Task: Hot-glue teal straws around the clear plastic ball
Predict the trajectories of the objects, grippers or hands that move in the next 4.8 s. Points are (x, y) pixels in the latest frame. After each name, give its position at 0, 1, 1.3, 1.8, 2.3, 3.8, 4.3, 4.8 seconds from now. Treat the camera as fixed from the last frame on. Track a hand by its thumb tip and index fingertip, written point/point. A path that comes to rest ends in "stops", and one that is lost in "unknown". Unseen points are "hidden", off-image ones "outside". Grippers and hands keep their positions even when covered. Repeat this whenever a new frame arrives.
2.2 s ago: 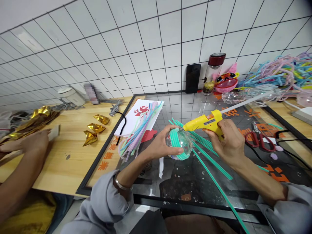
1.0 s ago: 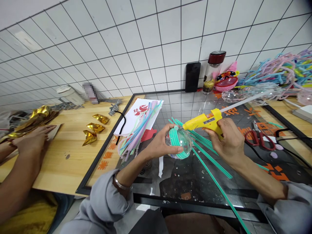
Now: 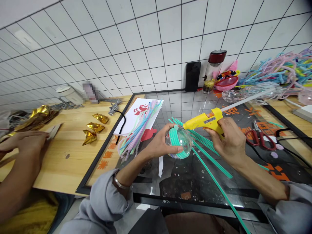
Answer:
yellow hot glue gun: (207, 120) (207, 120) (207, 119) (213, 117) (210, 119) (212, 120) stops
right hand: (207, 128)/(211, 128) (207, 128)/(211, 127) (204, 128)/(211, 126) (211, 123)/(216, 126) (211, 121)/(214, 116) (195, 149)/(185, 148) stops

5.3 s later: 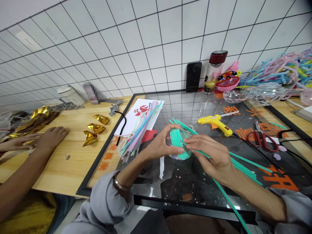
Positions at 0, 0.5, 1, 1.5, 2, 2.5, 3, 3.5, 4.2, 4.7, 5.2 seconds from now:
single teal straw: (193, 149) (193, 148) (193, 147) (193, 147) (192, 147) (192, 147) (192, 147) (192, 147) (193, 148) (192, 150) (184, 144)
left hand: (185, 153)/(181, 130) (185, 153)/(181, 129) (184, 152)/(180, 130) (183, 158)/(179, 131) (184, 157)/(180, 131) (185, 154)/(181, 131) (186, 166)/(183, 130) (186, 165)/(183, 130) (186, 164)/(183, 131) (186, 161)/(183, 132) (185, 158)/(181, 130)
right hand: (195, 151)/(186, 150) (194, 150)/(186, 148) (195, 149)/(186, 148) (195, 149)/(185, 148) (195, 148)/(185, 148) (195, 148)/(185, 148) (195, 148)/(185, 148) (194, 148)/(185, 148) (193, 150)/(184, 147) (192, 149)/(183, 145) (190, 149)/(185, 143)

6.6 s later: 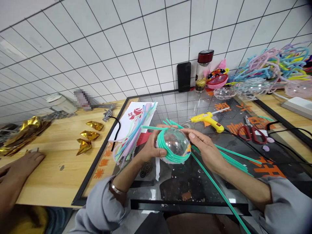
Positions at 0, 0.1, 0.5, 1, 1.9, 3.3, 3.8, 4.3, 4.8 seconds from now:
clear plastic ball with teal wrapping: (174, 146) (174, 145) (170, 138) (169, 139) (170, 139) (174, 142) stops
single teal straw: (157, 128) (156, 126) (150, 119) (154, 120) (161, 122) hidden hidden hidden hidden
left hand: (166, 156)/(170, 129) (164, 150)/(170, 128) (159, 133)/(172, 126) unknown
right hand: (188, 134)/(180, 132) (189, 134)/(180, 132) (189, 141)/(182, 127) (185, 150)/(175, 135) (184, 151)/(177, 141) (200, 126)/(207, 121) (199, 126)/(206, 123) stops

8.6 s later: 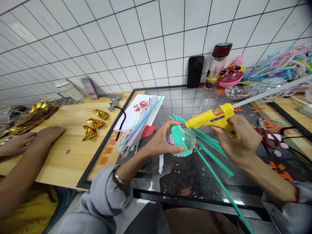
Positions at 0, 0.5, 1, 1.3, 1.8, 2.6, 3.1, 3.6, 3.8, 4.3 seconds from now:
single teal straw: hidden hidden hidden hidden (199, 134) (197, 141) (193, 143) (189, 142) stops
right hand: (213, 125)/(218, 125) (212, 121)/(220, 121) (214, 122)/(222, 123) (203, 126)/(204, 112) (197, 135)/(187, 136) (195, 140)/(186, 142) stops

